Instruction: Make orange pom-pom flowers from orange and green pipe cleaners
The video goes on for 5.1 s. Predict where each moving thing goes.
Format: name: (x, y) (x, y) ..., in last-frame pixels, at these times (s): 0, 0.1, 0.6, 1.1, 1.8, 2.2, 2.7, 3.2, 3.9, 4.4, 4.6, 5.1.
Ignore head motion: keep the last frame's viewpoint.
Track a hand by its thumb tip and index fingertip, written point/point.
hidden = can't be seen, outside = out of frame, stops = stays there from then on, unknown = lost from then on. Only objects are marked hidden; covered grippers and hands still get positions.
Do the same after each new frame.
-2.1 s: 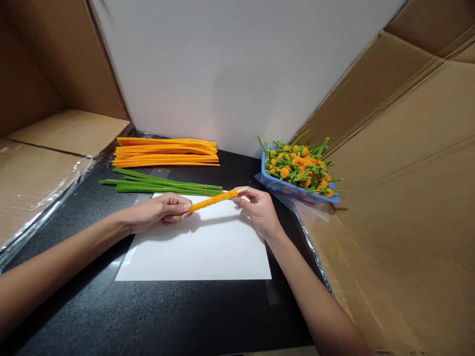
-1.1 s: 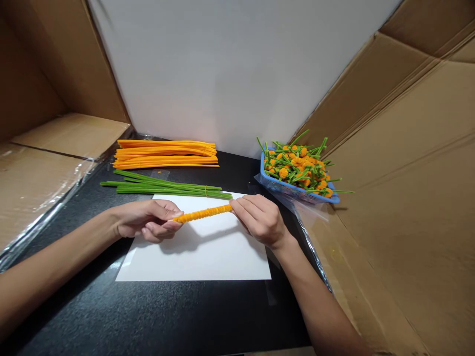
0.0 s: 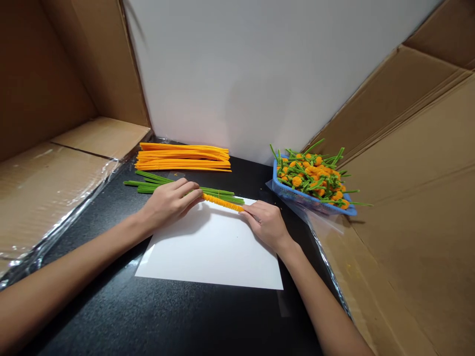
coiled orange pipe cleaner: (222, 203) (221, 202) (222, 209) (220, 214) (217, 226) (217, 228) (217, 222) (221, 225) (222, 220) (224, 226) (224, 226) (219, 205)
left hand: (199, 198)/(200, 195) (199, 198)/(200, 195) (198, 205)/(198, 209) (202, 212)/(200, 214) (210, 225)/(206, 229) (210, 226)/(204, 231) (214, 225)/(212, 225) (219, 226)/(215, 230) (212, 220)/(213, 224) (212, 229)/(215, 231) (212, 228)/(215, 231) (205, 204)/(202, 205)
right hand: (241, 212)/(240, 213) (241, 213)/(239, 214) (242, 213)/(241, 214) (233, 218)/(233, 221) (220, 229)/(224, 233) (219, 229)/(222, 236) (225, 223)/(221, 220) (227, 224)/(224, 227) (221, 221)/(217, 220) (221, 225)/(217, 228) (220, 227)/(217, 229) (239, 206)/(237, 207)

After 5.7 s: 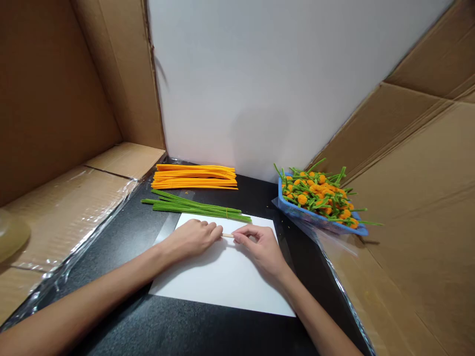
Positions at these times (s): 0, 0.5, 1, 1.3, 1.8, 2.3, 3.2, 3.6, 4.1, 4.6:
thin wooden stick: (228, 236) (237, 232) (242, 234) stops
bundle of green pipe cleaners: (197, 208) (197, 208) (197, 208) (197, 208) (192, 205) (194, 205) (187, 203) stops
left hand: (215, 235)/(211, 236) (208, 223)/(202, 226) (204, 211)/(197, 214) (208, 214)/(203, 218) (226, 221)/(233, 213) (226, 214)/(225, 215) (225, 211)/(225, 214) (220, 209)/(223, 212) stops
right hand: (235, 232)/(234, 239) (261, 227)/(261, 229) (246, 221)/(245, 219) (247, 220)/(245, 223) (245, 221)/(244, 225) (260, 220)/(259, 224) (253, 213)/(254, 215) (258, 215)/(257, 206) (254, 214)/(251, 214) (249, 215)/(247, 212)

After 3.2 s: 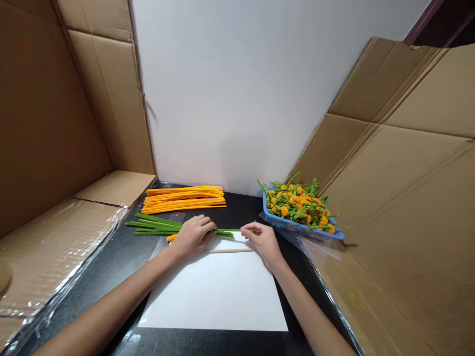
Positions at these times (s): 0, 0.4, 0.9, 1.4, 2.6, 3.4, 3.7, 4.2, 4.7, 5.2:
coiled orange pipe cleaner: (171, 238) (171, 238) (171, 238) (171, 238) (171, 238) (199, 243) (197, 245) (200, 249) (206, 258) (207, 262)
single green pipe cleaner: (223, 229) (222, 227) (221, 228) (222, 229) hidden (267, 253) (263, 254) (257, 253) (245, 257) (244, 265)
bundle of green pipe cleaners: (177, 226) (174, 226) (174, 227) (175, 227) (165, 223) (176, 217) stops
left hand: (214, 230)/(215, 233) (209, 228)/(212, 231) (209, 228)/(213, 231) (209, 229)/(212, 232) (199, 219)/(198, 221) (202, 246)/(206, 238) (201, 250)/(204, 239) (203, 254)/(204, 245) (208, 263)/(213, 256) (209, 266)/(213, 260)

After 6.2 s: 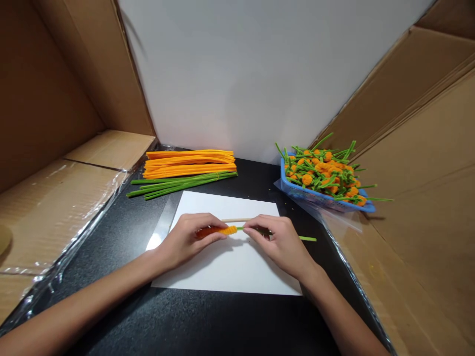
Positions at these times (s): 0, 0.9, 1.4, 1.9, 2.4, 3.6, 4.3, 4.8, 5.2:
coiled orange pipe cleaner: (218, 231) (220, 226) (220, 231) (224, 223) (230, 217) (235, 240) (236, 240) (212, 201) (208, 204)
single green pipe cleaner: (251, 230) (251, 226) (255, 231) (259, 226) (261, 226) (295, 280) (306, 290) (239, 214) (230, 223)
left hand: (224, 236)/(227, 229) (222, 232)/(229, 224) (224, 236)/(230, 229) (222, 232)/(224, 221) (216, 215)/(223, 213) (226, 228)/(224, 236) (226, 229)/(224, 233) (196, 190)/(193, 193) (208, 201)/(210, 198)
right hand: (246, 228)/(242, 232) (250, 224)/(245, 226) (246, 230)/(242, 233) (251, 223)/(248, 229) (251, 221)/(250, 227) (227, 237)/(220, 232) (226, 238)/(223, 234) (247, 221)/(243, 217) (237, 228)/(233, 227)

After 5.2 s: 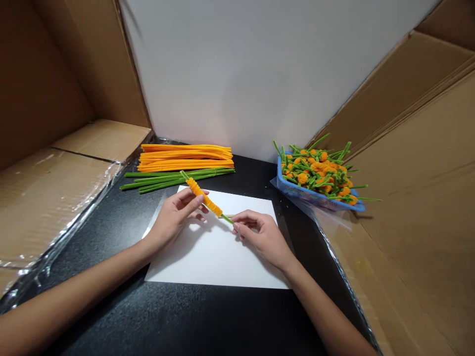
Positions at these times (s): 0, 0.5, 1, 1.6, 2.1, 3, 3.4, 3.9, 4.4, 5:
coiled orange pipe cleaner: (205, 199) (200, 203) (201, 204) (205, 208) (196, 208) (204, 233) (202, 233) (204, 234) (206, 235) (204, 224)
single green pipe cleaner: (227, 219) (224, 221) (224, 223) (226, 225) (223, 219) (225, 250) (224, 250) (225, 250) (227, 251) (226, 243)
left hand: (205, 196)/(207, 193) (196, 190)/(202, 191) (204, 197)/(206, 197) (208, 201)/(210, 202) (201, 192)/(201, 200) (211, 231)/(218, 236) (212, 230)/(217, 236) (211, 234)/(215, 238) (212, 237)/(217, 242) (220, 220)/(217, 215)
right hand: (234, 223)/(230, 222) (228, 226)/(227, 227) (229, 226)/(226, 228) (227, 227)/(225, 226) (251, 208)/(252, 205) (242, 223)/(230, 214) (241, 225)/(230, 216) (241, 226)/(229, 219) (241, 226)/(229, 223) (246, 223)/(231, 214)

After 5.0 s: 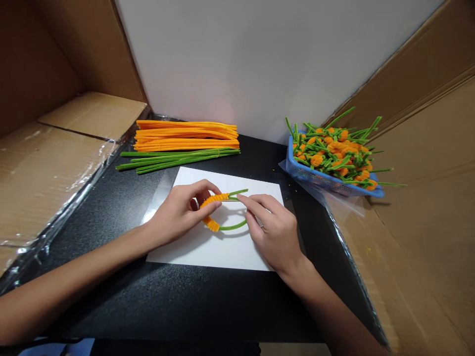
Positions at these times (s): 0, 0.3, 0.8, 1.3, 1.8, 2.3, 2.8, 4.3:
coiled orange pipe cleaner: (206, 207) (205, 210) (205, 213) (205, 216) (204, 215) (203, 216) (207, 218) (208, 215)
single green pipe cleaner: (229, 227) (227, 234) (227, 237) (226, 243) (228, 244) (228, 245) (229, 247) (227, 242)
left hand: (223, 203)/(221, 198) (222, 206)/(226, 203) (222, 210)/(226, 207) (224, 215)/(228, 213) (225, 211)/(225, 209) (225, 213)/(226, 211) stops
right hand: (252, 207)/(236, 197) (246, 207)/(238, 204) (247, 210)/(237, 207) (245, 212)/(237, 211) (247, 212)/(237, 210) (246, 212)/(233, 210) (238, 214)/(227, 214) (237, 213)/(232, 218)

